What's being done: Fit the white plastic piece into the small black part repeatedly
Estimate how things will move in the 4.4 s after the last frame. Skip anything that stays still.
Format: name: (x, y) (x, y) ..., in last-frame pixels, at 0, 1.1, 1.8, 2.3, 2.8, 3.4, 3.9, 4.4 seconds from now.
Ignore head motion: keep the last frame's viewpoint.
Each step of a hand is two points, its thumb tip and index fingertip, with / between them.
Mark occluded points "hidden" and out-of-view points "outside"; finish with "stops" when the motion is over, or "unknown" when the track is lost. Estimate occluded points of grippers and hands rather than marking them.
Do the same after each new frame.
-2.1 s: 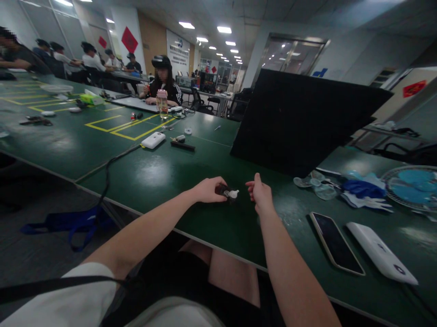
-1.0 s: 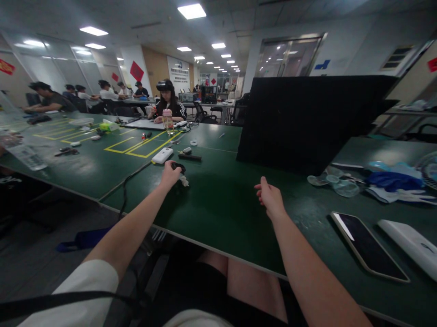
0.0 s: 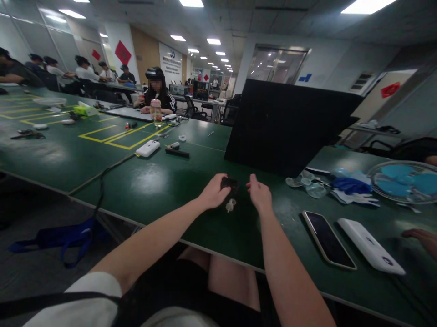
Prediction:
small black part: (229, 184) (217, 186) (217, 189) (215, 186) (216, 188) (215, 188) (215, 187) (198, 182)
white pointed plastic piece: (229, 207) (229, 207) (229, 207) (236, 208) (229, 184) (224, 188) (223, 188) (205, 182)
small round pale disc: (232, 202) (225, 185) (219, 189) (215, 185) (218, 188) (219, 189) (217, 189) (200, 182)
left hand: (228, 185)/(228, 178) (219, 192)/(219, 181) (218, 194)/(221, 183) (215, 190)/(215, 179) (218, 194)/(219, 183) (219, 195)/(218, 184) (219, 195)/(218, 185) (198, 188)/(200, 178)
right hand: (249, 175)/(245, 187) (227, 187)/(226, 185) (228, 193)/(224, 191) (231, 213)/(239, 209) (226, 188)/(226, 182) (225, 189)/(225, 187) (223, 189)/(223, 189) (247, 177)/(241, 187)

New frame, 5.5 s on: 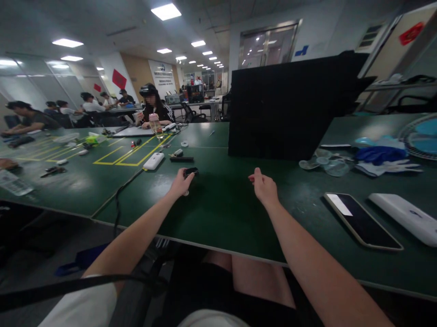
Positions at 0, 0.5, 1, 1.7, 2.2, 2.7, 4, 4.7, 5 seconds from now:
small black part: (190, 172) (260, 198) (211, 176) (215, 182) (224, 186) stops
white pointed plastic piece: (186, 193) (186, 193) (186, 193) (250, 190) (246, 182) (246, 184) (235, 183) (231, 185) (235, 188)
small round pale disc: hidden hidden (237, 203) (237, 203) (232, 186) (228, 190) stops
left hand: (194, 174)/(190, 170) (263, 206)/(262, 193) (215, 178)/(211, 171) (218, 187)/(216, 176) (224, 193)/(226, 182) (228, 196)/(229, 184) stops
right hand: (257, 169)/(249, 178) (286, 165)/(261, 169) (237, 202)/(235, 189) (239, 193)/(239, 189) (234, 187)/(233, 184) (234, 186)/(236, 182) (231, 188)/(236, 186) (229, 189)/(228, 181) (235, 185)/(234, 183)

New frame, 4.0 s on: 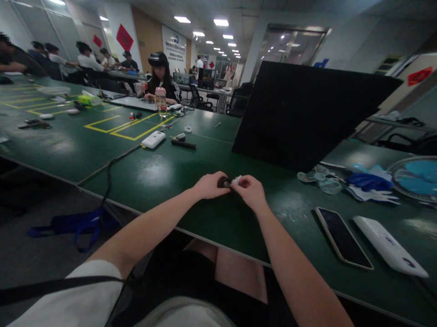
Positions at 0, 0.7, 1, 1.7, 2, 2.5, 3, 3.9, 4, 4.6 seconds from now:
small black part: (224, 183) (224, 184) (224, 183) (223, 183) (226, 187) (192, 169) (166, 159) (260, 191) (251, 183) (221, 181)
white pointed plastic piece: (236, 180) (231, 181) (235, 185) (233, 186) (238, 190) (202, 171) (242, 194) stops
small round pale disc: (227, 184) (227, 185) (228, 185) (226, 185) (229, 189) (195, 169) (173, 167) hidden hidden (242, 186)
left hand: (229, 190)/(227, 179) (229, 192)/(228, 180) (229, 192)/(228, 180) (227, 190)/(228, 179) (229, 195)/(231, 182) (193, 177)/(198, 166) (167, 164)/(168, 153) (263, 197)/(260, 186) (253, 186)/(249, 176) (221, 186)/(224, 174)
right hand: (232, 184)/(237, 183) (231, 185)/(230, 176) (237, 183)/(237, 180) (233, 184)/(235, 186) (258, 171)/(249, 182) (245, 180)/(246, 190) (243, 182)/(245, 188) (289, 170)/(268, 180) (280, 170)/(265, 180) (241, 186)/(242, 185)

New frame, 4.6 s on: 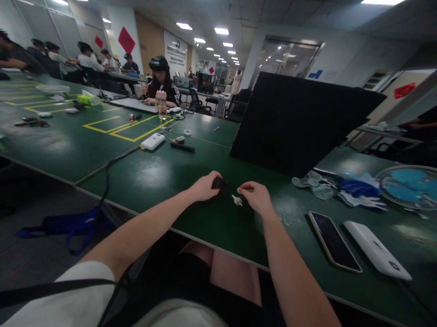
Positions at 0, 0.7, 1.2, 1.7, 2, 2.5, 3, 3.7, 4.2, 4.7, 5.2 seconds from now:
small black part: (218, 183) (219, 185) (216, 185) (212, 180) (215, 182) (217, 186) (218, 188) (222, 195) (221, 194) (214, 185) (168, 165)
white pointed plastic piece: (237, 200) (237, 200) (235, 186) (227, 183) (234, 187) (229, 186) (228, 190) (232, 199) (228, 197) (224, 189) (174, 168)
small round pale disc: (239, 190) (221, 186) (219, 187) (212, 182) (215, 183) (222, 189) (221, 190) (226, 197) (223, 196) (217, 187) (195, 176)
left hand: (218, 189)/(222, 177) (220, 190)/(221, 179) (218, 192)/(219, 180) (213, 185)/(212, 176) (215, 187)/(213, 177) (220, 193)/(220, 183) (223, 196)/(222, 186) (227, 204)/(227, 193) (227, 203)/(225, 192) (216, 192)/(216, 182) (168, 171)/(174, 161)
right hand: (238, 190)/(239, 189) (242, 186)/(245, 184) (238, 190)/(238, 179) (230, 188)/(227, 179) (231, 187)/(231, 186) (232, 183)/(231, 182) (229, 187)/(230, 188) (249, 179)/(244, 182) (228, 194)/(229, 196) (266, 174)/(248, 184) (262, 173)/(246, 183)

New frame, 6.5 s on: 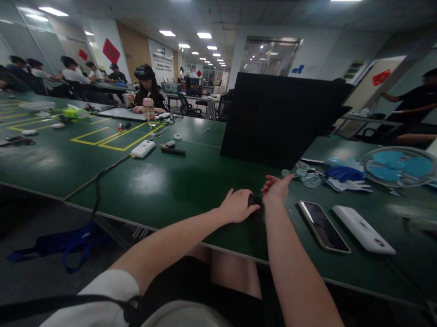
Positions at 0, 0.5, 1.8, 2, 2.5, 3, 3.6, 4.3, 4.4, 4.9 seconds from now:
small black part: (253, 200) (201, 171) (215, 187) (214, 187) (215, 188) (215, 187) (213, 187) (199, 181) (185, 176) hidden
white pointed plastic piece: (210, 185) (235, 193) (229, 186) (232, 186) (227, 184) (225, 187) (223, 188) (210, 183) (195, 177) (157, 175)
small round pale disc: (166, 170) (166, 170) (221, 188) (219, 189) (220, 190) (220, 189) (217, 189) (203, 183) (188, 176) hidden
left hand: (259, 204)/(252, 194) (204, 175)/(201, 167) (217, 193)/(220, 183) (218, 194)/(219, 183) (220, 194)/(217, 183) (221, 195)/(217, 184) (220, 195)/(216, 185) (204, 187)/(202, 177) (189, 182)/(189, 171) (147, 176)/(158, 169)
right hand: (284, 168)/(265, 175) (228, 195)/(230, 190) (219, 188)/(221, 184) (223, 186)/(225, 182) (227, 179)/(225, 171) (225, 182)/(225, 168) (228, 186)/(226, 184) (239, 173)/(236, 188) (238, 174)/(235, 188) (236, 175)/(234, 189)

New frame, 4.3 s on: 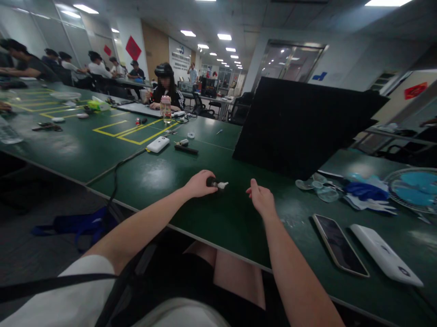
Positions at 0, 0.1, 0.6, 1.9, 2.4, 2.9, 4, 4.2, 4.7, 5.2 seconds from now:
small black part: (211, 182) (197, 175) hidden (243, 181) (223, 182) (225, 187) (227, 189) (223, 185) (224, 188) (224, 189)
white pointed plastic piece: (222, 185) (206, 178) (171, 171) (241, 205) (241, 205) (241, 205) (241, 205) (241, 205) (240, 188) (234, 189)
small round pale disc: (214, 184) (200, 176) hidden (247, 200) (249, 193) (229, 188) (230, 192) (224, 186) (227, 190) (227, 191)
left hand: (215, 189)/(214, 178) (201, 182)/(201, 171) (161, 172)/(172, 166) (244, 184)/(241, 177) (225, 187)/(225, 175) (229, 194)/(230, 182) (228, 195)/(231, 183) (224, 190)/(225, 179) (225, 195)/(226, 185) (226, 195)/(225, 185)
right hand: (252, 179)/(247, 193) (251, 179)/(246, 193) (249, 180)/(245, 193) (267, 180)/(260, 186) (247, 193)/(248, 192) (233, 190)/(231, 189) (240, 188)/(236, 186) (243, 200)/(241, 196) (239, 187)/(239, 186) (236, 189)/(236, 189)

